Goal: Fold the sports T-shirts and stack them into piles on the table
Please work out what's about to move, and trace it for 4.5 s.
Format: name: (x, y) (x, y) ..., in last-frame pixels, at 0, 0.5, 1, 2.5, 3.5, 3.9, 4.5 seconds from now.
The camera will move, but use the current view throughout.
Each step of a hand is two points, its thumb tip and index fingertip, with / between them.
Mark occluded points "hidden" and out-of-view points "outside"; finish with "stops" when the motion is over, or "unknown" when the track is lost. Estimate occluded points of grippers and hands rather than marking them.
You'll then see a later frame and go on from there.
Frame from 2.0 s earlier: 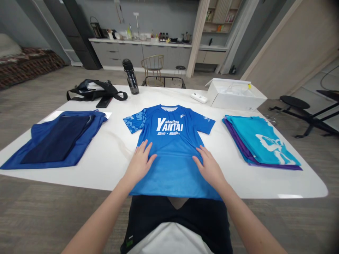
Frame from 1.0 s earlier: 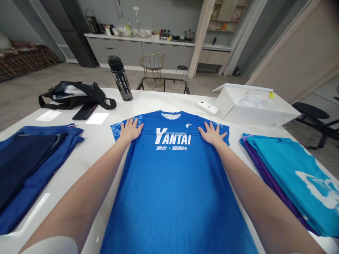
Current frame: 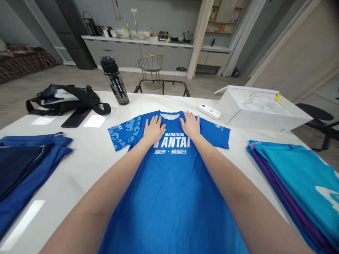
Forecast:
right hand: (181, 118)/(184, 113) (206, 127)/(208, 124) (190, 140)/(192, 131) outside/(189, 239) outside/(220, 243) outside (212, 251)/(211, 214)

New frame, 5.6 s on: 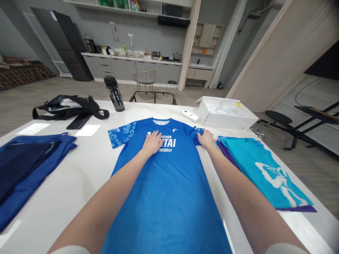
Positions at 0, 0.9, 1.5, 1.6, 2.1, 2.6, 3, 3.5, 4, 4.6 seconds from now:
blue Yantai Marathon T-shirt: (160, 162) (160, 159) (160, 158) (159, 157) (155, 159) (155, 159) (154, 159) (154, 158) (154, 159) (153, 167)
left hand: (164, 140)/(162, 134) (196, 126)/(196, 126) (180, 116)/(182, 118) (174, 115)/(176, 117) (153, 124)/(155, 127) (148, 126)/(150, 129) (145, 129)/(146, 131) (144, 132)/(143, 130) (158, 139)/(158, 133) (168, 161)/(171, 153)
right hand: (199, 132)/(202, 130) (191, 122)/(191, 125) (184, 117)/(183, 121) (181, 118)/(182, 122) (170, 120)/(172, 121) (173, 121)/(171, 119) (170, 120)/(169, 119) (168, 120)/(168, 116) (164, 133)/(165, 128) (173, 168)/(172, 164)

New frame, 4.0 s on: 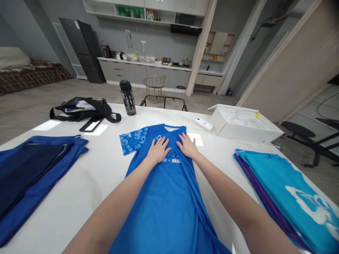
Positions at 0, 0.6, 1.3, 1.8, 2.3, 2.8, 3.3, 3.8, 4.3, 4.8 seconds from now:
blue Yantai Marathon T-shirt: (165, 171) (164, 181) (164, 186) (168, 206) (163, 210) (162, 210) (162, 210) (162, 205) (164, 189) (160, 177)
left hand: (170, 149)/(170, 141) (183, 176)/(186, 167) (196, 187)/(192, 191) (216, 238)/(209, 232) outside/(187, 247) outside outside outside (161, 155)/(160, 147) (163, 138)/(158, 139)
right hand: (177, 142)/(178, 137) (188, 185)/(187, 179) (215, 252)/(210, 241) outside outside outside outside outside (190, 183)/(187, 177) (190, 182)/(186, 172)

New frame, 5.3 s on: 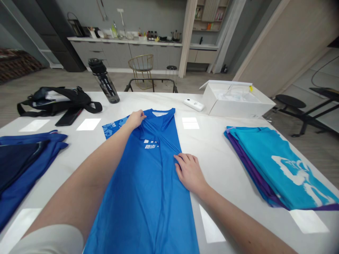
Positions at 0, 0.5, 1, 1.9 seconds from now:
left hand: (145, 117)/(144, 117) (168, 128)/(166, 122) (164, 125)/(162, 119) (116, 128)/(115, 122)
right hand: (177, 164)/(173, 157) (177, 163)/(173, 157) (177, 163)/(173, 157) (127, 135)/(124, 134)

